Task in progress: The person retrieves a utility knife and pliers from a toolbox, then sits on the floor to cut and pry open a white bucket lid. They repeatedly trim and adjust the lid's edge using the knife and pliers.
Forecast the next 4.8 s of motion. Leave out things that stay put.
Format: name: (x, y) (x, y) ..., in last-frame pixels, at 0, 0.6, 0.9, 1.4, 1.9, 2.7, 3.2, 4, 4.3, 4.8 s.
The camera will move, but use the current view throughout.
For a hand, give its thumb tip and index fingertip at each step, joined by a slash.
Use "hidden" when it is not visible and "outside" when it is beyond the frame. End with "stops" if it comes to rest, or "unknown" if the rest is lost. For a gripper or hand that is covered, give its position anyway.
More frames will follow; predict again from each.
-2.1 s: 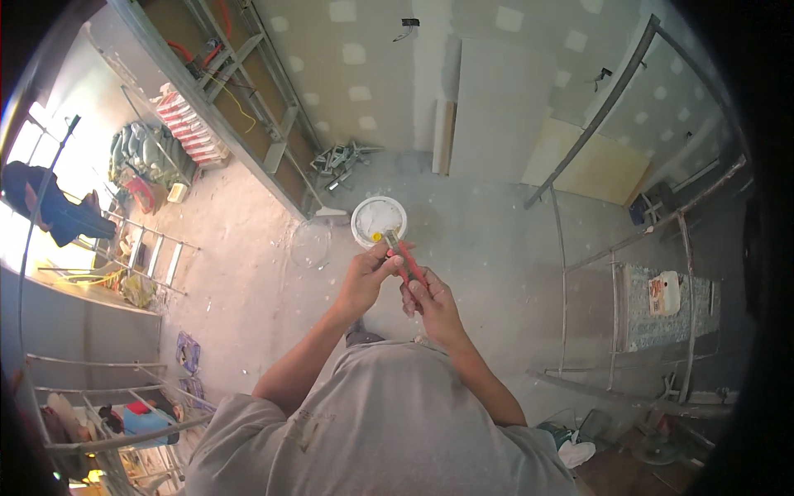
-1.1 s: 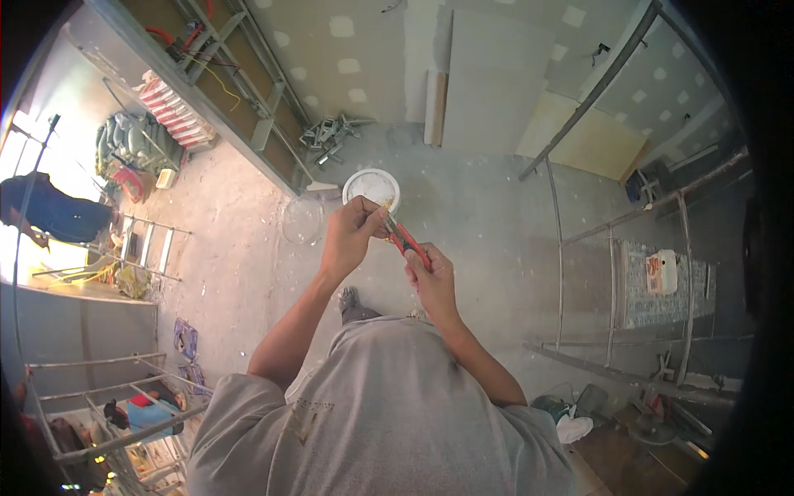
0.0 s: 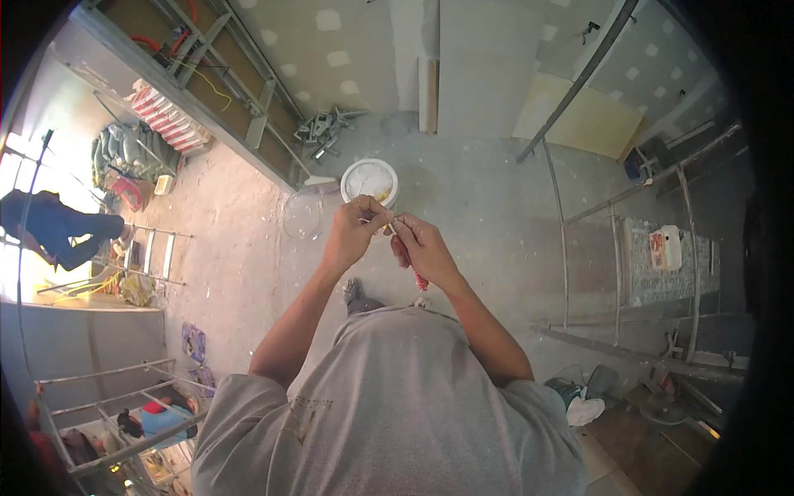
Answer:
red utility knife: (408, 254) (406, 246) (408, 243) (411, 232) (412, 247) (411, 261) (405, 293) (369, 299) (389, 279) (405, 267)
left hand: (389, 215)/(385, 219) (378, 202)/(377, 206) (385, 201)/(384, 207) (383, 199)/(384, 205) (387, 209)/(388, 213) (386, 219)/(384, 223) (380, 257)/(379, 258) (319, 352)/(322, 351) (365, 375)/(363, 379) (449, 378)/(457, 374)
right hand: (400, 222)/(391, 236) (404, 250)/(389, 227) (410, 246)/(397, 224) (414, 246)/(404, 224) (409, 235)/(397, 231) (399, 228)/(395, 239) (391, 258)/(386, 270) (368, 272)/(363, 280) (385, 253)/(378, 261) (398, 244)/(389, 252)

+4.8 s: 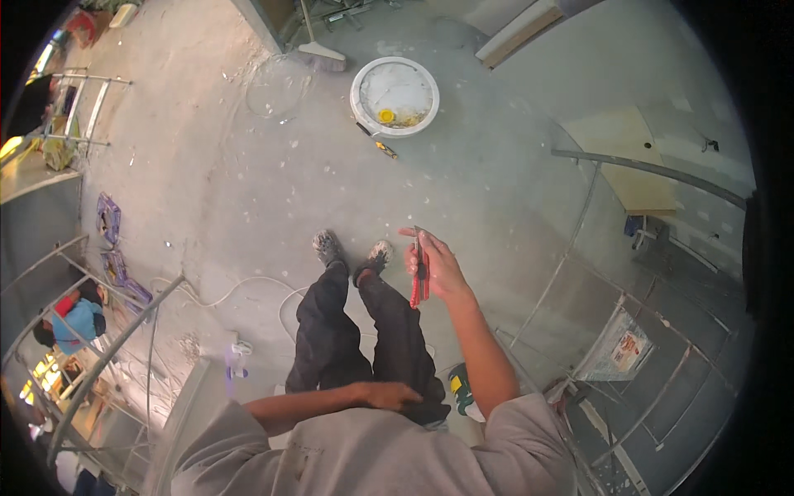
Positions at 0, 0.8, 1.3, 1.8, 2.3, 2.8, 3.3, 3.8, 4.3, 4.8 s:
red utility knife: (419, 269) (404, 148) (404, 143) (402, 139) (397, 139) (397, 139) (396, 139) (395, 140) (394, 137) (404, 140)
left hand: (411, 401)/(418, 395) (381, 134)/(376, 131) (380, 131)/(378, 129) (380, 132)/(379, 130) (380, 125)/(382, 129) (380, 126)/(380, 132) (381, 128)/(380, 134) (382, 130)/(381, 134) (382, 130)/(382, 135) (379, 130)/(376, 129)
right hand: (425, 233)/(403, 232) (400, 149)/(403, 144) (404, 146)/(403, 135) (406, 147)/(401, 130) (401, 147)/(397, 130) (397, 144)/(398, 132) (396, 143)/(399, 136) (395, 142)/(398, 136) (397, 143)/(401, 137) (402, 145)/(407, 135)

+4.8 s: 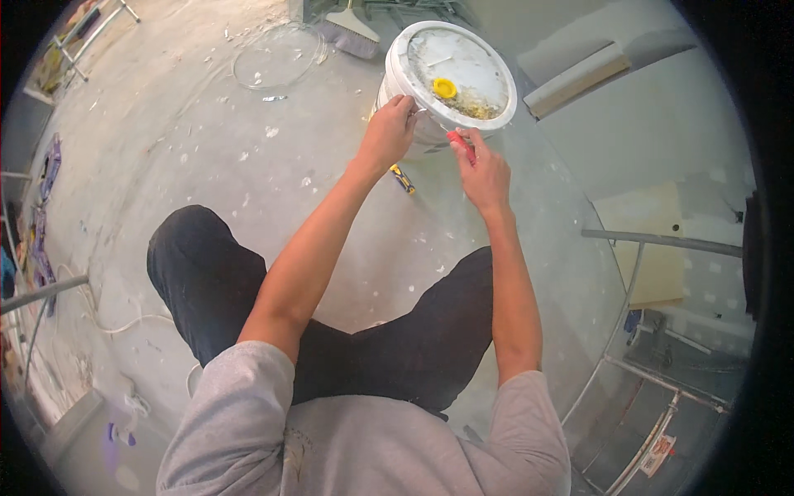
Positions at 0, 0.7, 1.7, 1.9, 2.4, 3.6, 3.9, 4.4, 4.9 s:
red utility knife: (458, 141) (421, 163) (420, 171) (429, 149) (416, 144) (410, 144) (408, 143) (406, 144) (428, 145)
left hand: (418, 116)/(412, 113) (398, 120)/(396, 113) (474, 141)/(437, 115) (486, 139)/(430, 116) (503, 142)/(454, 110) (420, 128)/(420, 125) (419, 129)/(419, 125) (420, 126)/(419, 124) (412, 114)/(425, 118)
right hand: (453, 147)/(463, 136) (420, 168)/(414, 165) (408, 176)/(415, 169) (413, 157)/(427, 148) (407, 149)/(425, 141) (399, 140)/(408, 142) (397, 140)/(411, 137) (395, 139)/(407, 139) (417, 149)/(426, 148)

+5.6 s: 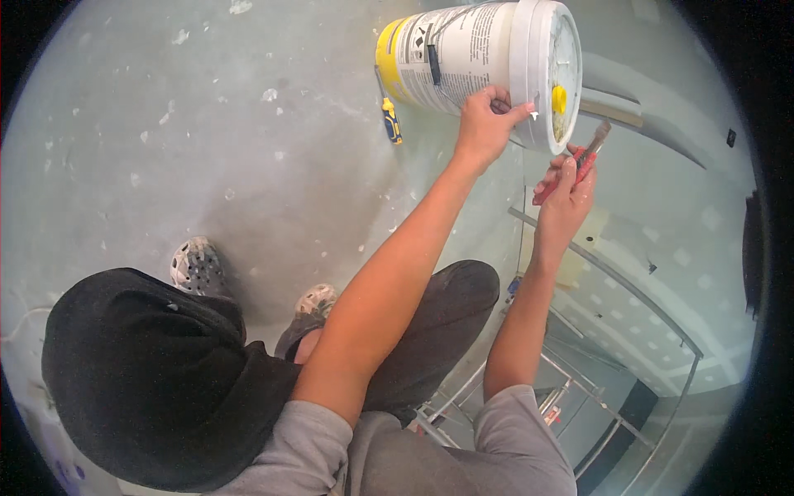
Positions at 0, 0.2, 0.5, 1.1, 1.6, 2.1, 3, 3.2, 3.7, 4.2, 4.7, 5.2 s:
red utility knife: (577, 162) (566, 160) (542, 180) (523, 182) (510, 172) (521, 178) (565, 147) (570, 126) (549, 136) (536, 168) (568, 102) (567, 103)
rusty blade piece: hidden hidden hidden hidden hidden hidden hidden hidden hidden (466, 83) (448, 109) (445, 122)
left hand: (529, 107)/(516, 109) (523, 106)/(512, 108) (527, 108)/(508, 112) (521, 108)/(507, 110) (513, 135)/(505, 105) (527, 142)/(513, 115) (490, 95)/(507, 110) (493, 91)/(500, 100) (502, 86)/(494, 75) (462, 67)/(462, 72) (449, 84)/(442, 85) (453, 96)/(447, 97)
right hand: (570, 158)/(566, 149) (559, 157)/(554, 148) (532, 180)/(534, 166) (512, 187)/(525, 171) (501, 177)/(516, 159) (517, 179)/(534, 156) (566, 164)/(573, 135) (577, 148)/(578, 119) (557, 152)/(559, 123) (534, 165)/(535, 142) (563, 105)/(574, 94) (567, 110)/(575, 103)

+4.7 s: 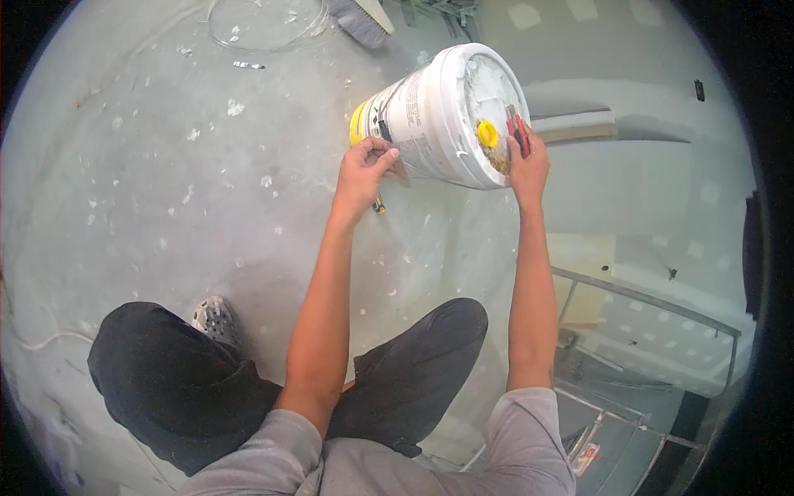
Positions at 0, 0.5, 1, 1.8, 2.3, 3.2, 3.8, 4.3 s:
red utility knife: (519, 133) (520, 134) (483, 80) stops
white lidded bucket with yellow cap: (444, 118) (444, 118) (444, 118) (415, 90) (418, 85) (372, 63) (363, 57) (361, 56)
rusty blade piece: (399, 171) (401, 183) (392, 198) (465, 208) (465, 205) (464, 198) (417, 177) (448, 187)
left hand: (394, 150)/(392, 152) (403, 160)/(400, 161) (393, 172)/(388, 172) (452, 28)/(428, 17) (463, 39)/(427, 30) outside/(378, 5) (438, 11)/outside (439, 13)/outside
right hand: (513, 137)/(521, 122) (519, 141)/(527, 131) (476, 193)/(479, 186) (464, 204)/(461, 198) (474, 188)/(472, 178) (458, 197)/(452, 192) (426, 183)/(422, 175) (442, 190)/(447, 187)

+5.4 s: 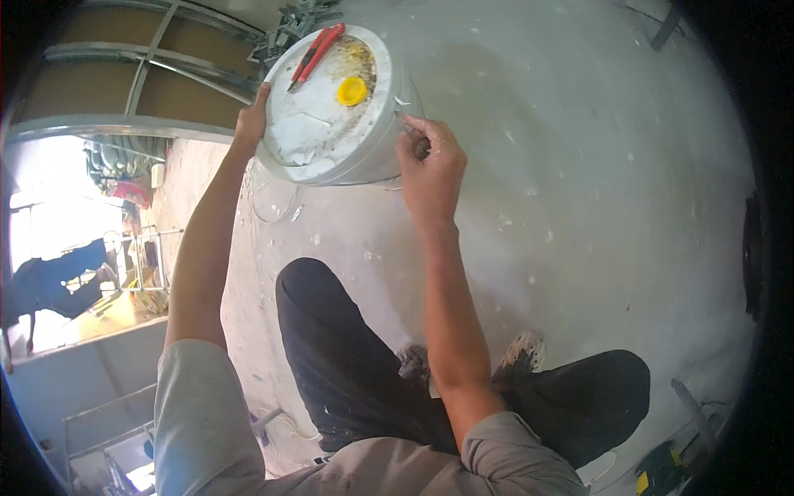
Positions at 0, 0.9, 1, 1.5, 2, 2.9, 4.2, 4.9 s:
white lidded bucket with yellow cap: (340, 109) (336, 108) (335, 109) (335, 109) (334, 110) (338, 108) (356, 109) (355, 124)
left hand: (265, 85)/(266, 110) (262, 83)/(260, 111) (261, 83)/(261, 111) (261, 83)/(262, 111) (258, 85)/(261, 110) (270, 83)/(269, 103) (368, 175)/(373, 172) (373, 144)/(388, 146)
right hand: (406, 137)/(408, 120) (421, 131)/(432, 116) (421, 131)/(435, 115) (420, 133)/(423, 123) (427, 140)/(428, 130) (397, 113)/(407, 97) (428, 75)/(444, 85) (437, 67)/(453, 71)

